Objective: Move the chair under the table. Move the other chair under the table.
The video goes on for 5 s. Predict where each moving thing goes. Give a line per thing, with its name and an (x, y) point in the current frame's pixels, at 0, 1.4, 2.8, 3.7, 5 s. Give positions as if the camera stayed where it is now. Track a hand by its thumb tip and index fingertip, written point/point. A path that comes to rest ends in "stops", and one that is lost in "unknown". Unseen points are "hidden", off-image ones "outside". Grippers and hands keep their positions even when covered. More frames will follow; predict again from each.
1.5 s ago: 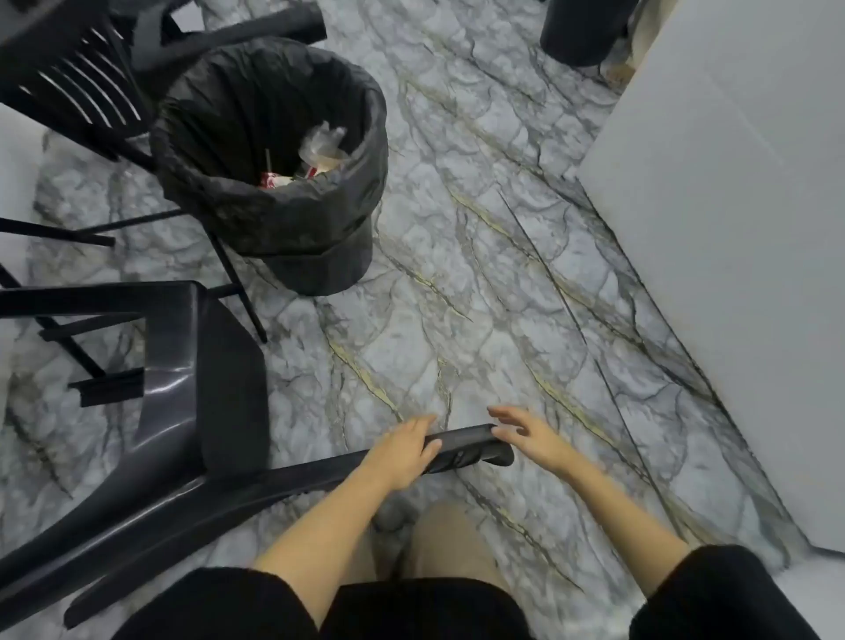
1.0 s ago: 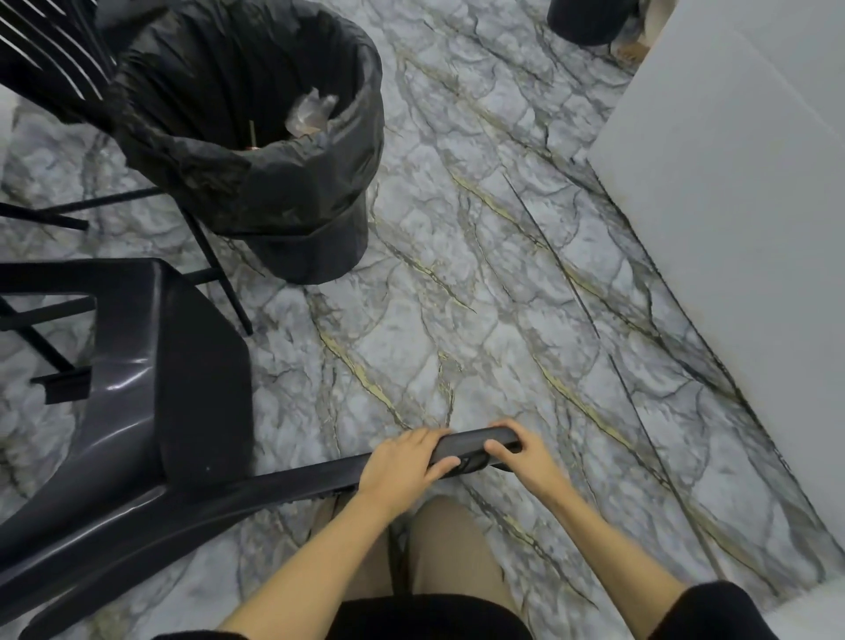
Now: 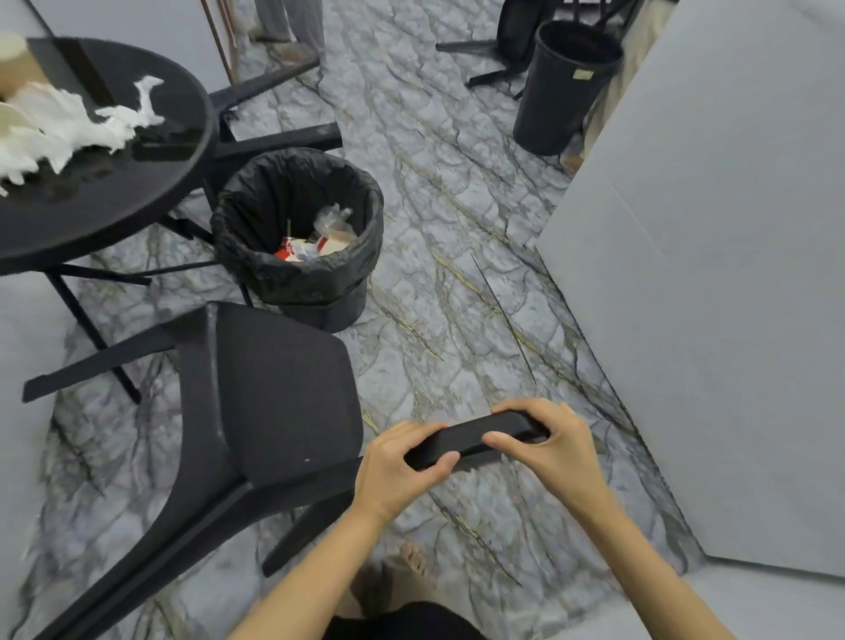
black plastic chair: (271, 442) outside outside outside (110, 434)
left hand: (458, 449)/(450, 429) outside outside outside (390, 397)/(377, 358)
right hand: (482, 434)/(489, 418) (92, 625)/(93, 621) outside/(4, 398) (16, 470)/(6, 485) (427, 387)/(441, 356)

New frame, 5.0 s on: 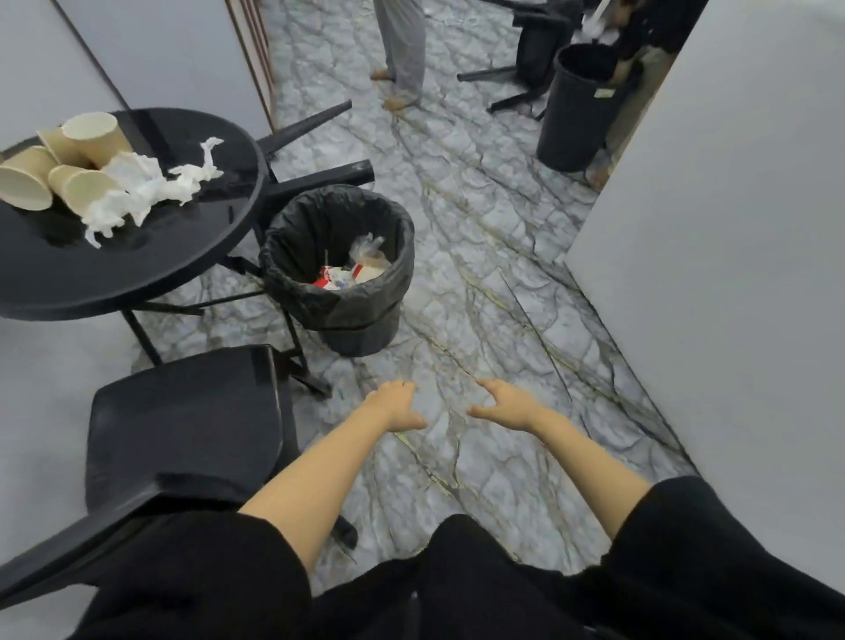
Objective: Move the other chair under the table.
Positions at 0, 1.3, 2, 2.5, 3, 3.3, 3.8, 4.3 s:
black plastic chair: (284, 178) (284, 178) (284, 178) (284, 178) (284, 178) (284, 178) (284, 178) (207, 94)
left hand: (428, 419)/(414, 381) (463, 133)/(449, 130) (398, 55)/(385, 60) (346, 30)/(336, 43) (293, 31)/(285, 44) (240, 29)/(233, 44) (177, 55)/(172, 72) (155, 85)/(156, 103)
right hand: (463, 408)/(475, 378) (493, 131)/(496, 127) (428, 46)/(427, 47) (371, 11)/(364, 12) (307, 12)/(299, 19) (248, 13)/(237, 21) (160, 40)/(146, 52) (127, 80)/(116, 95)

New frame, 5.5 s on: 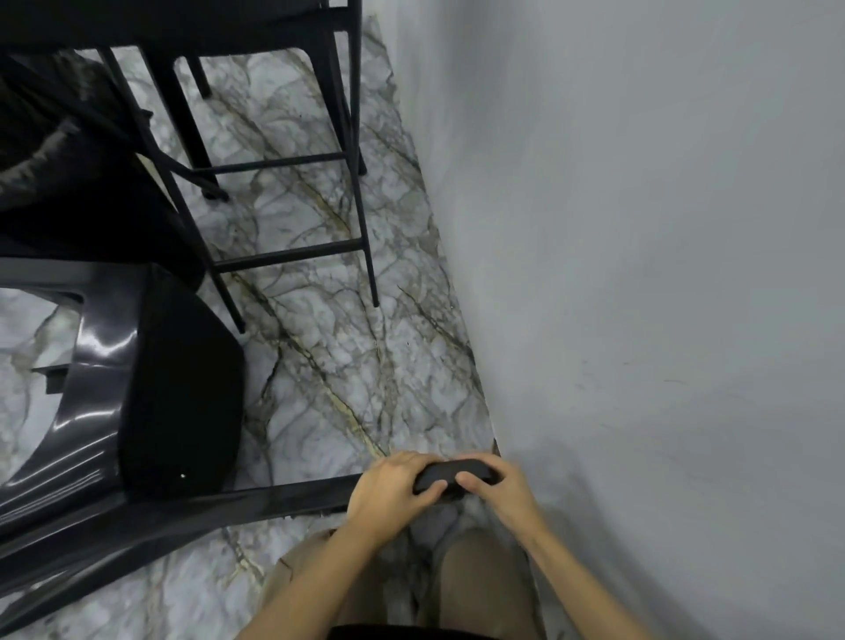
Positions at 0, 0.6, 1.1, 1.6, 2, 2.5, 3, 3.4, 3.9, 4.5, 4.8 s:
black plastic chair: (172, 442) outside outside hidden hidden hidden hidden hidden hidden outside outside
left hand: (451, 475)/(446, 452) outside/(408, 515) unknown
right hand: (448, 475)/(447, 463) outside/(420, 566) unknown

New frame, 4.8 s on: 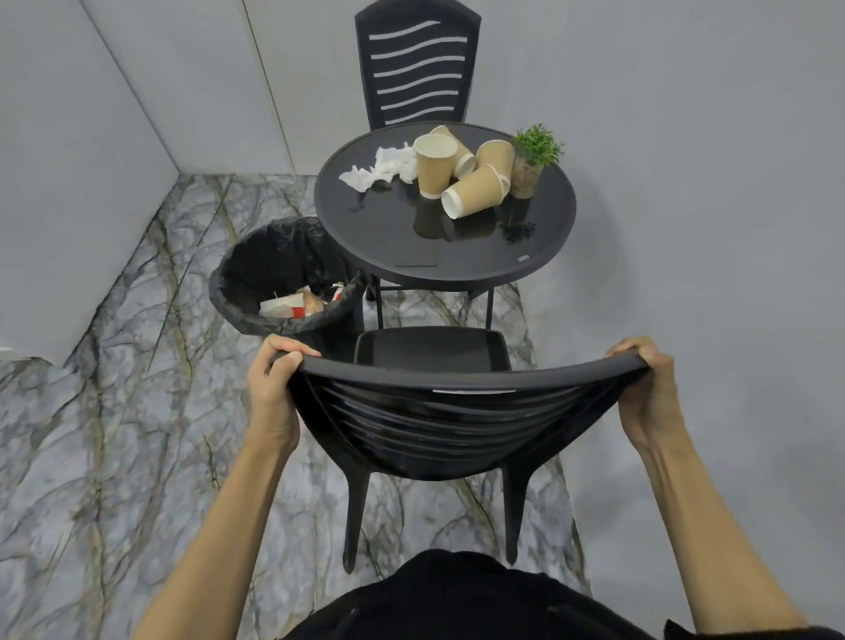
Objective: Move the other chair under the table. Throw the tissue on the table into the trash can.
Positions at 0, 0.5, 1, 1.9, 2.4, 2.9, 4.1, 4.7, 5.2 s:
black plastic chair: (436, 412) (430, 435) (424, 454) (412, 349) stops
left hand: (299, 359)/(307, 358) (291, 415)/(302, 416) (286, 463)/(296, 458) (95, 416)/(97, 386) (52, 312)/(50, 297) (78, 193)/(77, 188) (345, 78)/(366, 79) (400, 104)/(418, 113) (413, 121)/(422, 125)
right hand: (636, 350)/(620, 355) (631, 413)/(615, 414) (625, 442)/(614, 452) (141, 388)/(172, 359) (91, 303)/(117, 279) (111, 195)/(135, 186) (343, 86)/(366, 94) (389, 103)/(405, 114) (387, 137)/(402, 142)

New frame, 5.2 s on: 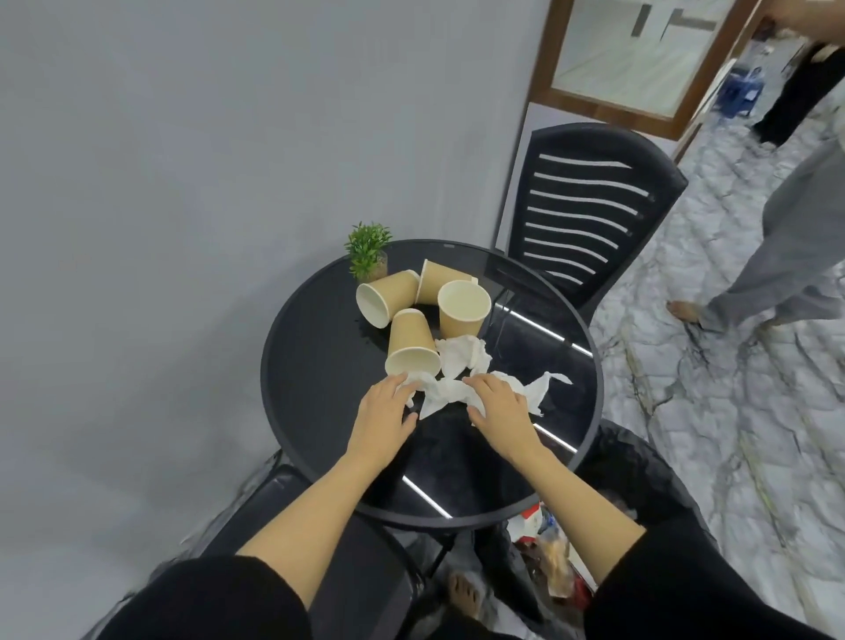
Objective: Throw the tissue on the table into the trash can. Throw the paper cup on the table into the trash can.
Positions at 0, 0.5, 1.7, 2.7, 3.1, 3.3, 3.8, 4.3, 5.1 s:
crumpled white tissue: (462, 380) (460, 383) (491, 410) (502, 420) (499, 429) (497, 430) (533, 448) (625, 510) (550, 542)
left hand: (414, 407)/(418, 376) (403, 404)/(407, 373) (463, 426)/(462, 408) (477, 393)/(487, 379) (475, 399)/(483, 385) (474, 403)/(482, 388) (524, 430)/(529, 421) (639, 481)/(649, 461) (516, 405)/(520, 382)
right hand: (474, 404)/(464, 377) (478, 411)/(463, 388) (534, 435)/(523, 425) (512, 407)/(510, 382) (522, 448)/(513, 388) (529, 436)/(517, 396) (580, 446)/(577, 425) (671, 514)/(677, 500) (590, 414)/(598, 389)

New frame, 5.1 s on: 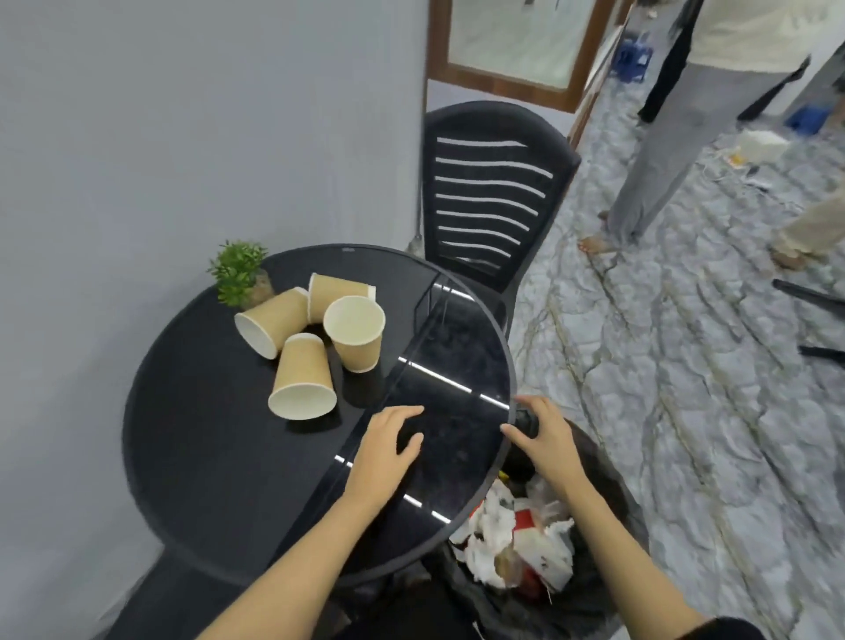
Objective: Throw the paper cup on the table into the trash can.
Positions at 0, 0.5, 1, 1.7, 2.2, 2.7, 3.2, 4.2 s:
brown paper cup: (302, 377) (302, 377) (309, 375) (355, 372) (576, 450) (601, 492) (582, 525) hidden
brown paper cup: (355, 333) (355, 333) (358, 330) (428, 343) (669, 475) (691, 526) (666, 503) hidden
left hand: (421, 432)/(425, 404) (325, 417)/(316, 399) (346, 388)/(337, 388) (354, 387)/(355, 396) (557, 441)/(566, 439) (606, 485)/(611, 484) (596, 506)/(604, 507) (306, 381)/(313, 362)
right hand: (500, 426)/(508, 398) (390, 391)/(403, 351) (352, 367)/(367, 318) (408, 377)/(441, 334) (620, 491)/(678, 474) (646, 539)/(700, 531) (628, 523)/(681, 509) (405, 350)/(417, 310)

